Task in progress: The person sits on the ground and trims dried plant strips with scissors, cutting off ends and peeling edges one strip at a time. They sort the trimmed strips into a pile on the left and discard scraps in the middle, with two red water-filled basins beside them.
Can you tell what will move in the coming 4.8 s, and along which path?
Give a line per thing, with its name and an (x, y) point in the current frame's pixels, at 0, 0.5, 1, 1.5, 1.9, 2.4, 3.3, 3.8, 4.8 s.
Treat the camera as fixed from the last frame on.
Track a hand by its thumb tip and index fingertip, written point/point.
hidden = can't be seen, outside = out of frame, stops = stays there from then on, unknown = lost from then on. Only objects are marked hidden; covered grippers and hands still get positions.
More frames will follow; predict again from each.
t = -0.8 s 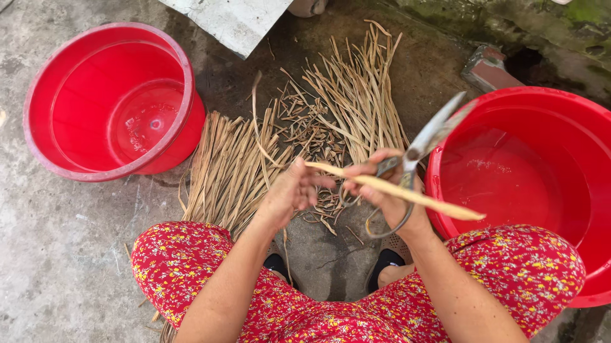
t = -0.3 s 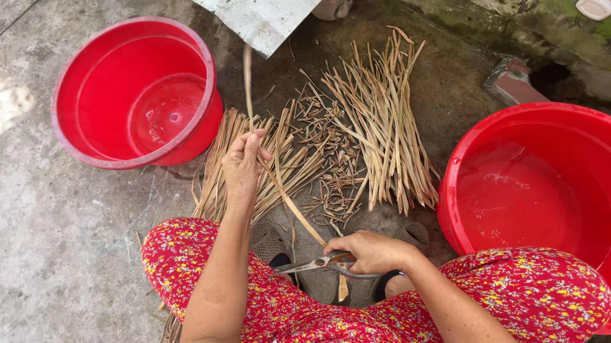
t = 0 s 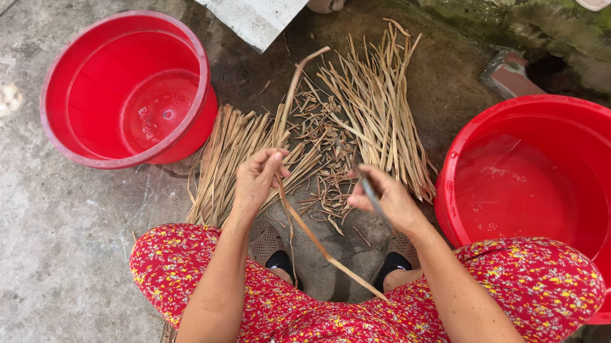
metal scissors: (366, 184) (366, 170) (306, 213) (392, 143) (418, 133) (375, 162) (337, 192) (342, 190) (355, 193)
long bent dried plant strip: (280, 186) (292, 225) (284, 196) (380, 121) hidden hidden hidden hidden hidden
dried plant strip with thin tail: hidden (276, 171) (276, 171) (276, 171) (276, 171) (281, 180) (305, 161) (285, 185) (329, 215)
left hand: (279, 155)/(287, 154) (304, 193)/(310, 196) (251, 158)/(263, 161) (246, 155)/(247, 145) (282, 169)/(275, 161) (305, 193)/(289, 184) (283, 148)/(283, 133) (293, 154)/(295, 138) (333, 181)/(334, 181)
right hand: (347, 206)/(348, 177) (352, 186)/(354, 172) (299, 234)/(303, 209) (382, 157)/(396, 144) (402, 141)/(416, 135) (364, 172)/(372, 160) (328, 205)/(330, 186) (336, 215)/(339, 180) (339, 219)/(351, 177)

